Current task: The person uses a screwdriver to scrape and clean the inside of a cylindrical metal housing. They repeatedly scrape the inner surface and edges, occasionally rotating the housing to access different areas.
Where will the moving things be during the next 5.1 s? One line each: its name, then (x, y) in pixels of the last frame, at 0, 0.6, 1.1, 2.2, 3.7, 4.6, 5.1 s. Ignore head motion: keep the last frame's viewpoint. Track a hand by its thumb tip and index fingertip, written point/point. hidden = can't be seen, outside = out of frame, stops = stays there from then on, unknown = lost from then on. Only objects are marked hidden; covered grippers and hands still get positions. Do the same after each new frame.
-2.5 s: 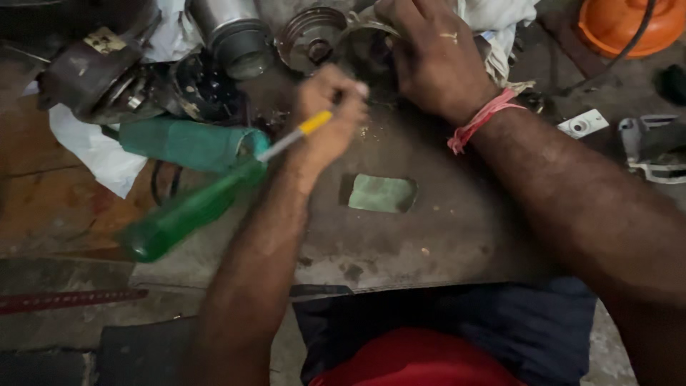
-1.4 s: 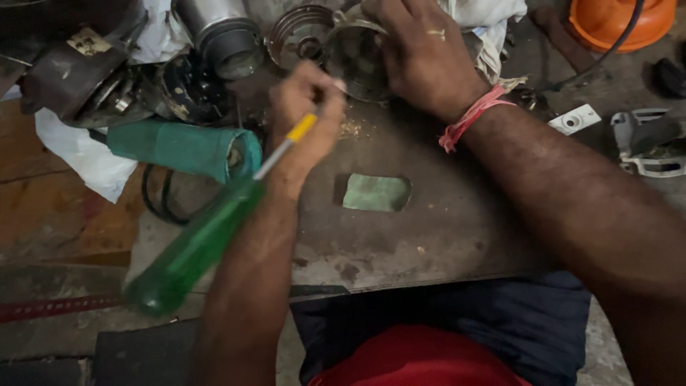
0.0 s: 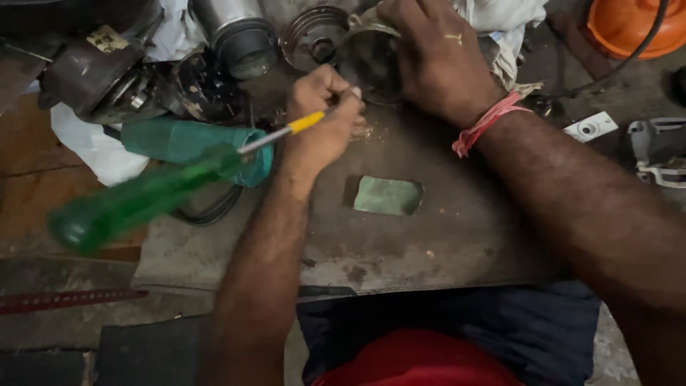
green-handled screwdriver: (247, 149) (276, 167) (269, 152) (293, 175) (295, 179) (295, 174) (291, 168)
cylindrical metal housing: (376, 59) (374, 58) (380, 57) (381, 58) (383, 50) stops
left hand: (353, 90)/(345, 96) (360, 86)/(350, 94) (368, 91)/(362, 94) (369, 92)/(361, 94) (367, 81)/(358, 89) stops
right hand: (405, 45)/(389, 16) (402, 43)/(390, 16) (404, 43)/(394, 14) (407, 43)/(392, 13) (422, 40)/outside (426, 43)/outside (418, 42)/outside

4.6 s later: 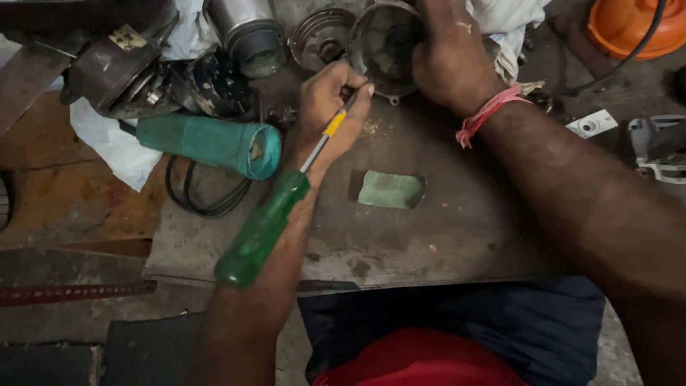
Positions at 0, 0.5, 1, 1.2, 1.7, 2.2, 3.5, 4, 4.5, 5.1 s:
green-handled screwdriver: (303, 169) (299, 164) (281, 153) (287, 143) (263, 170) (175, 38) (379, 11) outside outside outside
cylindrical metal housing: (388, 49) (392, 47) (388, 49) (395, 47) (394, 45) hidden (412, 62) (407, 60) (376, 66) (395, 53)
left hand: (375, 83)/(366, 85) (376, 81)/(369, 84) (367, 72)/(360, 76) (368, 72)/(360, 79) (345, 60)/(344, 65) (324, 7)/(336, 44) (387, 53)/(389, 14) (383, 53)/(374, 8) (355, 39)/(347, 26) (389, 13)/outside

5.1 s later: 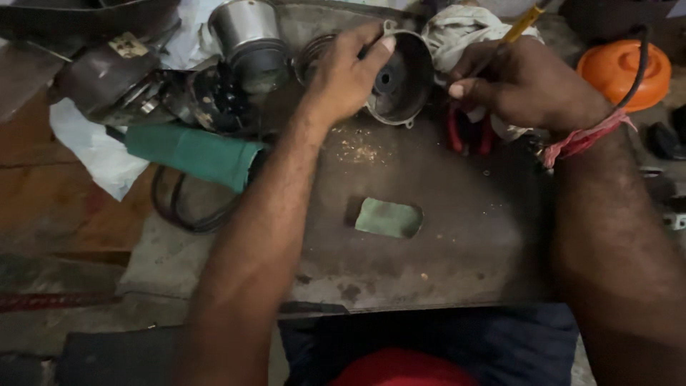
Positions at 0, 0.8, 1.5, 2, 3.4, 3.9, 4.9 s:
green-handled screwdriver: (525, 21) (557, 150) (512, 198) (526, 186) (529, 180) (528, 155) (542, 125)
right hand: (457, 90)/(459, 86) (411, 125)/(410, 105) (410, 130)/(406, 117) (420, 122)/(417, 119) (413, 118)/(414, 111) (413, 120)/(409, 107) (418, 113)/(417, 99)

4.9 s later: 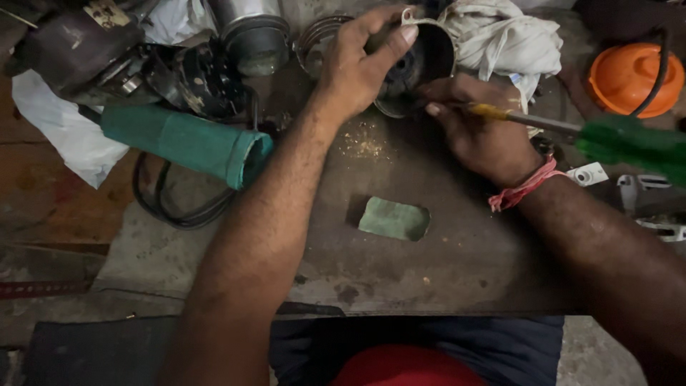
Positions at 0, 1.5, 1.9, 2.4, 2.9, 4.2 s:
green-handled screwdriver: (563, 129) (600, 129) (594, 127) (566, 154) (577, 156) (572, 182)
left hand: (410, 33)/(409, 6) (426, 31)/(415, 18) (431, 37)/(418, 16) (431, 34)/(418, 14) (431, 33)/(419, 16) (408, 23)/(400, 14)
right hand: (429, 106)/(429, 91) (440, 106)/(446, 100) (440, 103)/(453, 99) (440, 103)/(449, 93) (434, 109)/(449, 103) (433, 99)/(441, 92)

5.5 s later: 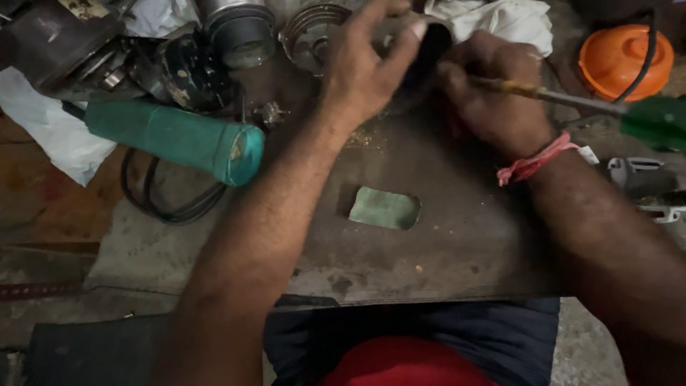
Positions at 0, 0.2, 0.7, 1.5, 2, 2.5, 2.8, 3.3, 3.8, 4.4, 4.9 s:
green-handled screwdriver: (600, 106) (560, 175) (588, 128) (597, 130) (598, 116) (617, 120) (618, 110) (613, 118) (598, 148) (616, 104) (578, 144)
left hand: (417, 29)/(404, 6) (425, 37)/(412, 9) (425, 32)/(412, 15) stops
right hand: (442, 71)/(449, 71) (450, 77)/(459, 70) (450, 71)/(457, 70) (448, 71)/(455, 69) (442, 96)/(447, 87) (456, 76)/(456, 69) (458, 80)/(458, 74) (453, 91)/(459, 88) (452, 82)/(453, 72) (454, 71)/(454, 74) (442, 94)/(448, 89)

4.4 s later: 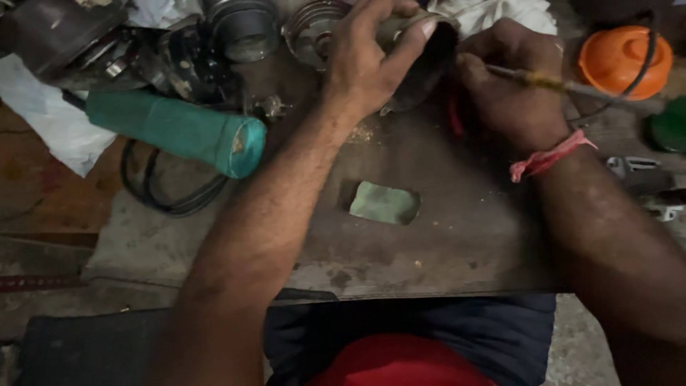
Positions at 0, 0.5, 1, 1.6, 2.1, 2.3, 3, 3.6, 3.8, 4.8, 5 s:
green-handled screwdriver: (616, 102) (578, 141) (580, 140) (595, 134) (604, 118) (605, 127) (584, 133) (602, 121) (620, 85) (675, 97) (680, 94)
cylindrical metal housing: (416, 58) (419, 57) (416, 58) (414, 62) (417, 58) (417, 59) (415, 59) (413, 61) (412, 58) (424, 42) (413, 35)
left hand: (427, 28)/(413, 9) (429, 29)/(413, 14) (429, 26)/(414, 10) (425, 30)/(411, 10) (427, 28)/(413, 8) (427, 28)/(412, 7) (424, 30)/(411, 9) (423, 32)/(410, 9) (423, 30)/(410, 4) (416, 51)/(463, 8) (387, 53)/outside
right hand: (456, 67)/(457, 70) (444, 90)/(450, 85) (428, 98)/(444, 91) (455, 80)/(455, 74) (445, 99)/(450, 97) (456, 82)/(455, 75) (446, 86)/(448, 83) (452, 78)/(450, 75) (454, 80)/(456, 81) (611, 7)/outside (607, 16)/outside

